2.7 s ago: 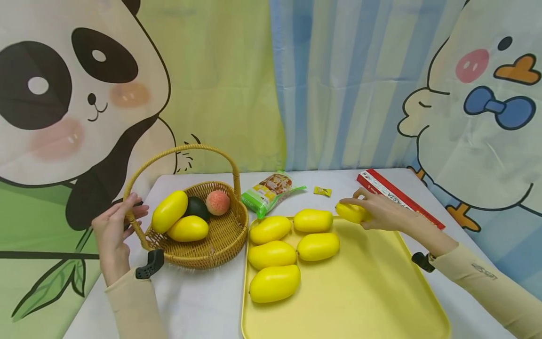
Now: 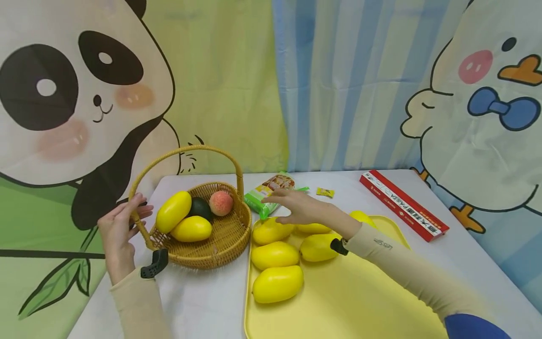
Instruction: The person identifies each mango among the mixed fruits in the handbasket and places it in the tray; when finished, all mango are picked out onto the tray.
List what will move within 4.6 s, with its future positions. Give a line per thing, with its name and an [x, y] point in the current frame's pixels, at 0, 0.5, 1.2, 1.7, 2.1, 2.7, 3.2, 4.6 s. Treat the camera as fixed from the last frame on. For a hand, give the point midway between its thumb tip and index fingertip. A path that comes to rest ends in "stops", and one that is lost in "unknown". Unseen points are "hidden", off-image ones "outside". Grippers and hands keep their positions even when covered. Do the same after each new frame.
yellow mango: [191, 229] [191, 229] [187, 231] [186, 233] [183, 238] [195, 245] [210, 235] [276, 211]
right hand: [266, 213] [200, 223] [179, 236] [178, 239] [174, 242] [188, 247] [206, 241] [273, 215]

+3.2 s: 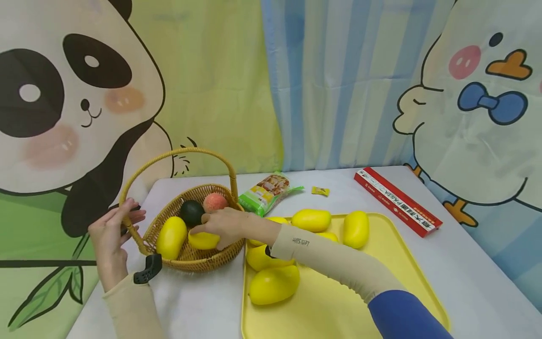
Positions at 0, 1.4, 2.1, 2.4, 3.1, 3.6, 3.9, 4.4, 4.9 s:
yellow mango: [204, 238] [270, 212] [320, 208] [344, 208] [377, 213] [370, 220] [365, 222] [362, 227] [363, 227]
right hand: [200, 244] [267, 216] [317, 210] [342, 210] [377, 214] [370, 220] [364, 221] [359, 224] [359, 222]

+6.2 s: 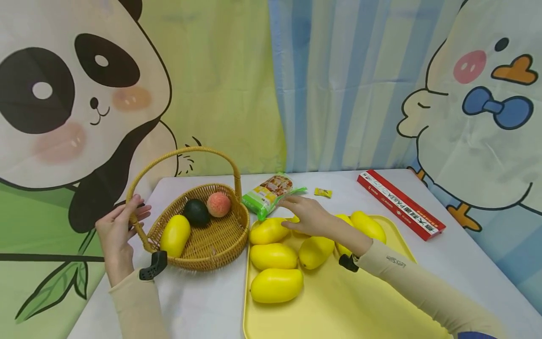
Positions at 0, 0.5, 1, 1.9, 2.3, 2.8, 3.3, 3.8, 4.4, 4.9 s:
yellow mango: [175, 236] [175, 236] [175, 236] [173, 240] [172, 240] [174, 240] [177, 241] [182, 244] [188, 246] [187, 245]
right hand: [276, 216] [227, 219] [191, 228] [165, 236] [165, 239] [163, 235] [169, 240] [178, 246] [176, 244] [184, 244]

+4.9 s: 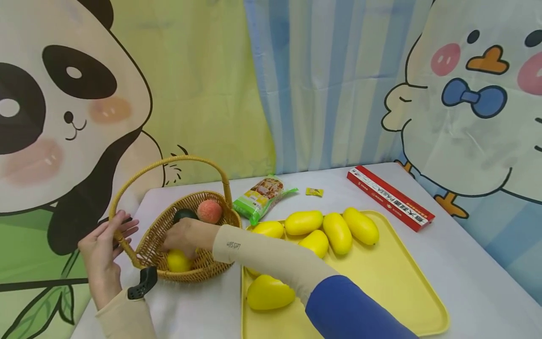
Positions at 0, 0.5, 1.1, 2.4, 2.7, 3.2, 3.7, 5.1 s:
yellow mango: [179, 257] [179, 250] [196, 233] [272, 226] [287, 234] [305, 251] [318, 266] [325, 282]
right hand: [175, 257] [175, 250] [191, 236] [267, 227] [282, 235] [300, 251] [315, 266] [322, 281]

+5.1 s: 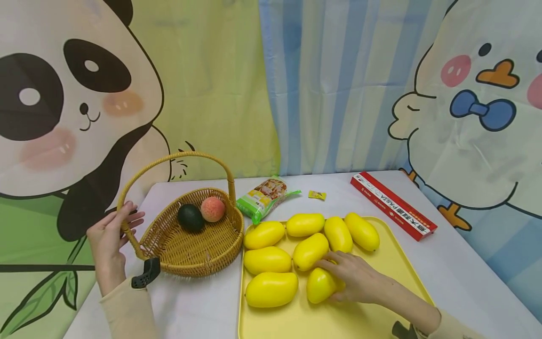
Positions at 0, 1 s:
left hand: [128, 203] [138, 207]

